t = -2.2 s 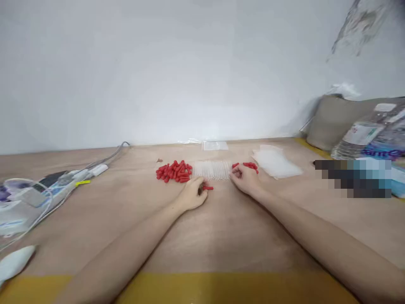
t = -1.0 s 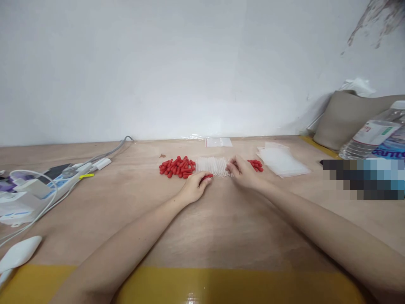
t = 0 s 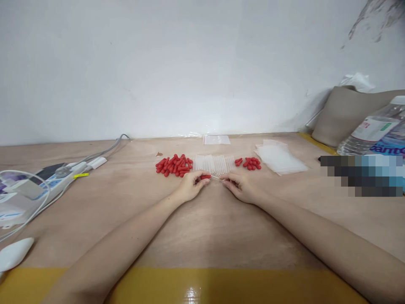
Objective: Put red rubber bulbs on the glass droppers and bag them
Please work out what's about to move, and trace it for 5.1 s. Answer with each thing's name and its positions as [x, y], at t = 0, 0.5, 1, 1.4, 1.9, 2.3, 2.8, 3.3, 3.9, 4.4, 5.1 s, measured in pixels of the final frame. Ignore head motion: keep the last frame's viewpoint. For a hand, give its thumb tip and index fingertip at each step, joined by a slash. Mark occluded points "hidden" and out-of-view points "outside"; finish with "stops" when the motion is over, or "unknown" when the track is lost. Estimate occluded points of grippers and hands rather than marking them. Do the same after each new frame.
red rubber bulb: [206, 177] [206, 179] [207, 182] [208, 182] [209, 184] [210, 183] [208, 180] [258, 150] [257, 153] [257, 156] [257, 156]
clear glass dropper tube: [219, 178] [218, 180] [219, 183] [219, 182] [221, 183] [221, 183] [219, 180] [265, 157] hidden hidden hidden
red rubber bulb: hidden hidden hidden hidden hidden hidden hidden hidden hidden [238, 165] [231, 175]
left hand: [209, 180]/[210, 177] [211, 181]/[212, 181] [212, 185]/[213, 186] [212, 185]/[213, 185] [214, 187]/[215, 187] [214, 185]/[215, 185] [212, 183]/[213, 180] [209, 182]/[211, 173] [209, 181]/[210, 177] [200, 162]/[195, 161] [196, 159]/[190, 161]
right hand: [225, 182]/[219, 180] [225, 181]/[219, 181] [225, 183]/[219, 183] [225, 183]/[218, 183] [223, 181]/[226, 189] [222, 181]/[223, 190] [221, 180]/[222, 188] [261, 156]/[263, 154] [249, 158]/[249, 159] [234, 166]/[237, 168] [227, 176]/[231, 178]

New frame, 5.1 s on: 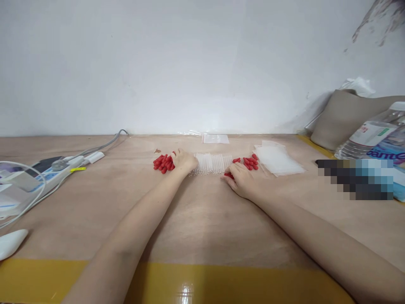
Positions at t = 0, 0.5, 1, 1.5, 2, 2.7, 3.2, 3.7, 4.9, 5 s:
red rubber bulb: [228, 175] [228, 175] [227, 171] [223, 176] [222, 178] [221, 179] [235, 151] [256, 152] [257, 156] [257, 156]
clear glass dropper tube: hidden hidden [202, 172] [211, 175] [211, 178] [210, 179] [220, 160] [260, 165] hidden hidden
left hand: [194, 157]/[188, 159] [196, 158]/[189, 159] [203, 174]/[205, 172] [207, 178]/[210, 177] [207, 179]/[213, 177] [211, 181]/[216, 178] [206, 173]/[207, 165] [200, 170]/[199, 167] [202, 160]/[195, 159] [202, 159]/[196, 159]
right hand: [224, 175]/[227, 178] [223, 176]/[227, 178] [224, 174]/[225, 174] [221, 178]/[220, 178] [222, 179]/[221, 180] [218, 181]/[215, 180] [230, 152]/[231, 149] [256, 152]/[256, 149] [226, 170]/[224, 163] [224, 173]/[220, 169]

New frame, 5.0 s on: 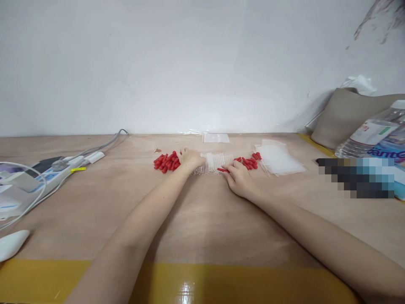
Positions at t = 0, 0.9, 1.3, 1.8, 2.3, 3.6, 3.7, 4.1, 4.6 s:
red rubber bulb: [223, 170] [222, 175] [222, 176] [222, 179] [222, 176] [228, 167] [235, 157] [258, 148] [258, 150]
clear glass dropper tube: hidden [210, 174] [211, 176] [211, 178] [211, 178] [214, 172] [219, 166] [262, 163] hidden
left hand: [202, 159]/[196, 159] [205, 177]/[209, 174] [206, 179]/[211, 175] [202, 180]/[211, 178] [207, 179]/[212, 176] [209, 179]/[210, 168] [206, 176]/[206, 164] [203, 177]/[203, 167] [203, 168]/[200, 165]
right hand: [224, 172]/[221, 169] [221, 177]/[217, 176] [221, 178]/[216, 177] [220, 180]/[218, 182] [218, 179]/[216, 179] [222, 170]/[223, 167] [232, 158]/[230, 153] [256, 148]/[257, 147] [243, 159]/[246, 163]

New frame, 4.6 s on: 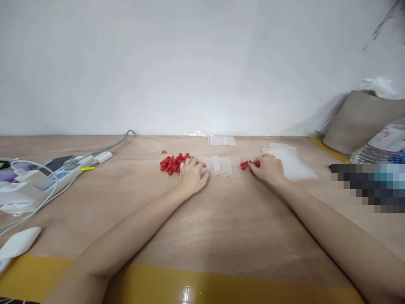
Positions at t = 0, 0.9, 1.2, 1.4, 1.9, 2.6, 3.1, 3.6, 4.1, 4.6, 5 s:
red rubber bulb: [252, 163] [238, 167] [226, 175] [226, 175] [225, 177] [227, 180] [229, 178] [227, 179] [227, 178] [270, 151] [268, 157]
clear glass dropper tube: hidden [213, 167] [214, 174] [214, 175] [216, 177] [217, 179] [217, 178] [216, 179] [214, 178] [269, 167] [272, 170]
left hand: [209, 170]/[206, 167] [216, 164]/[214, 164] [208, 175]/[211, 172] [209, 175]/[213, 172] [208, 177]/[215, 176] [210, 179]/[218, 178] [212, 180]/[213, 178] [214, 181]/[215, 179] [213, 180]/[214, 178] [213, 178]/[213, 171] [211, 177]/[210, 172]
right hand: [251, 163]/[254, 166] [236, 168]/[234, 167] [225, 178]/[222, 176] [224, 177]/[222, 176] [224, 179]/[219, 177] [223, 181]/[221, 180] [225, 180]/[225, 179] [222, 181]/[221, 180] [225, 181]/[221, 174] [263, 145]/[268, 146] [259, 157]/[263, 159]

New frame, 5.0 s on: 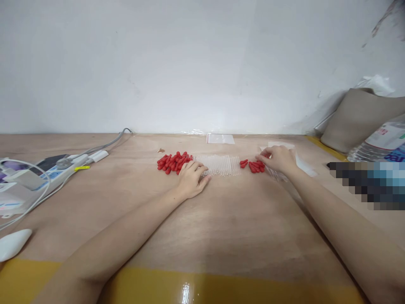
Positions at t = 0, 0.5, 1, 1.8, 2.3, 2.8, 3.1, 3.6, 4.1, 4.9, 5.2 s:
red rubber bulb: hidden hidden [243, 160] [228, 173] [226, 175] [227, 178] [226, 180] [227, 180] [225, 181] [283, 145] [271, 153]
clear glass dropper tube: hidden hidden hidden [210, 173] [213, 175] [214, 178] [214, 180] [214, 179] [213, 180] [277, 164] [273, 167]
left hand: [209, 176]/[208, 171] [213, 162]/[205, 161] [212, 162]/[206, 159] [205, 174]/[207, 171] [210, 177]/[213, 175] [210, 179]/[215, 177] [211, 180]/[216, 180] [212, 180]/[213, 178] [213, 181]/[215, 181] [210, 177]/[212, 173] [210, 177]/[210, 174]
right hand: [258, 156]/[262, 157] [258, 159]/[262, 163] [240, 160]/[241, 161] [225, 175]/[221, 174] [223, 179]/[219, 175] [223, 181]/[220, 181] [222, 182]/[220, 182] [222, 182]/[223, 182] [220, 183]/[217, 182] [276, 145]/[275, 145] [264, 154]/[266, 153]

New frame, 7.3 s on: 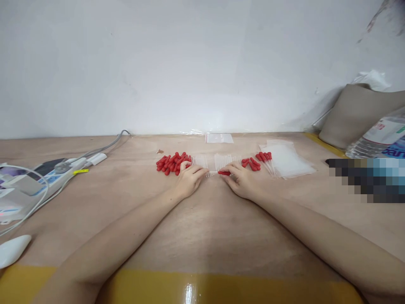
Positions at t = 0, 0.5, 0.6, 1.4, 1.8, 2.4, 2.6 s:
red rubber bulb: [224, 173] [225, 175] [225, 177] [223, 179] [226, 166] [269, 148] [268, 151]
clear glass dropper tube: [211, 172] [213, 175] [214, 176] [213, 178] [214, 174] [272, 163] [273, 165]
left hand: [204, 173]/[209, 172] [203, 175]/[212, 175] [203, 175]/[213, 175] [208, 177]/[214, 178] [211, 179]/[215, 171] [208, 176]/[209, 171] [208, 176]/[208, 171]
right hand: [225, 175]/[219, 173] [223, 176]/[219, 177] [223, 177]/[218, 178] [220, 181]/[217, 181] [221, 170]/[219, 163] [265, 151]/[269, 147] [259, 154]/[264, 152]

